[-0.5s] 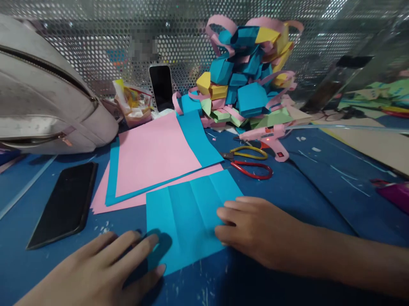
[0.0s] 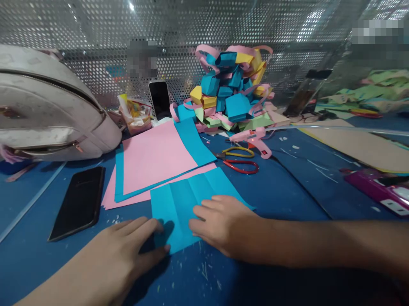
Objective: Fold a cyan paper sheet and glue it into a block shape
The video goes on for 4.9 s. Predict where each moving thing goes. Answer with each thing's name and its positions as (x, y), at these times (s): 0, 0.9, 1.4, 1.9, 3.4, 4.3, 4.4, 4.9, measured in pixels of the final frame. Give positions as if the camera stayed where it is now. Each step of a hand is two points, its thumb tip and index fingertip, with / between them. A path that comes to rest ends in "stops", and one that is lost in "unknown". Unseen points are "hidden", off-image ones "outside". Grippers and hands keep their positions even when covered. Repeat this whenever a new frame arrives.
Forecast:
creased cyan paper sheet: (192, 204) (192, 203) (194, 201) (196, 203) (201, 201) (201, 203) (200, 202) (199, 200)
left hand: (153, 254)/(173, 253) (166, 255)/(190, 240) (172, 264)/(190, 241) (174, 246)/(179, 233) (165, 243)/(208, 230) (182, 236)/(176, 248) (182, 234)/(176, 247) (172, 229)/(209, 222)
right hand: (197, 231)/(201, 230) (221, 220)/(220, 223) (230, 209)/(231, 213) (234, 213)/(243, 214) (264, 212)/(243, 213) (232, 217)/(236, 219) stops

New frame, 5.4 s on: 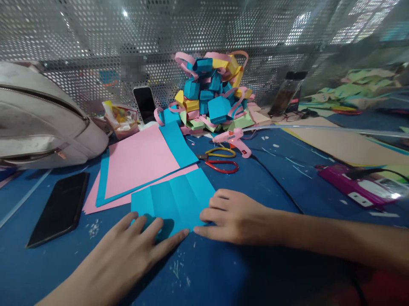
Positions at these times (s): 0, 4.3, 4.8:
right hand: (207, 227)/(198, 229) (176, 247)/(165, 239) (177, 248)/(165, 238)

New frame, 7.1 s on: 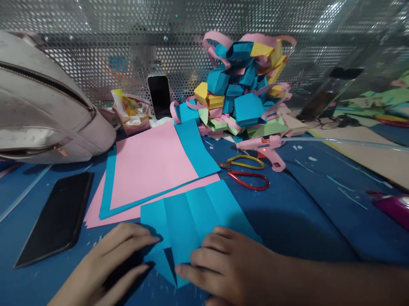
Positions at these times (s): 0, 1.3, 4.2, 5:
left hand: (148, 262)/(158, 240) (169, 250)/(164, 257) unknown
right hand: outside/(180, 271) outside/(180, 284) stops

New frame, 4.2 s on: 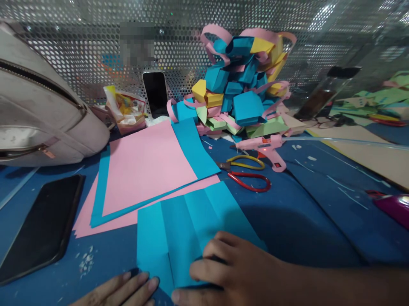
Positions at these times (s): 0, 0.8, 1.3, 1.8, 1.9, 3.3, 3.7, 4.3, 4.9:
creased cyan paper sheet: (193, 234) (193, 233) (194, 238) (195, 236) (195, 237) (192, 233) (192, 232) (197, 238) (201, 262)
right hand: outside/(179, 295) outside/(180, 297) outside/(181, 304) outside/(181, 304) outside/(180, 303) outside/(177, 300) outside/(175, 297) outside/(175, 305) (265, 305)/(242, 284)

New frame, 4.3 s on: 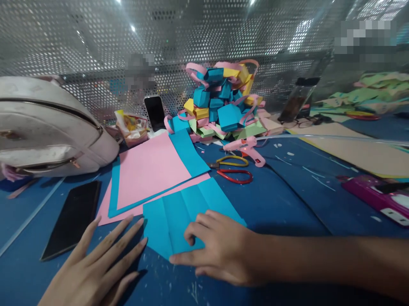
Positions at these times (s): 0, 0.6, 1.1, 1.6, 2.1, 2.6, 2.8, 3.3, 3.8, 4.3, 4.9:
creased cyan paper sheet: (189, 216) (190, 227) (183, 236) (182, 230) (182, 221) stops
left hand: (138, 275)/(151, 240) (159, 276)/(177, 253) (147, 287)/(171, 263) (207, 284)/(222, 264) (207, 270)/(220, 254) (207, 275)/(221, 251) (217, 279)/(224, 246) (217, 280)/(224, 248) (187, 272)/(223, 250) (185, 271)/(223, 249) (189, 272)/(226, 251)
right hand: (195, 274)/(174, 260) (235, 254)/(221, 243) (234, 256)/(225, 256) (230, 256)/(226, 254) (212, 240)/(217, 228) (209, 238)/(213, 225) (210, 238)/(214, 221) (212, 224)/(212, 219) (215, 224)/(213, 219) (231, 249)/(223, 245) (243, 229)/(245, 229)

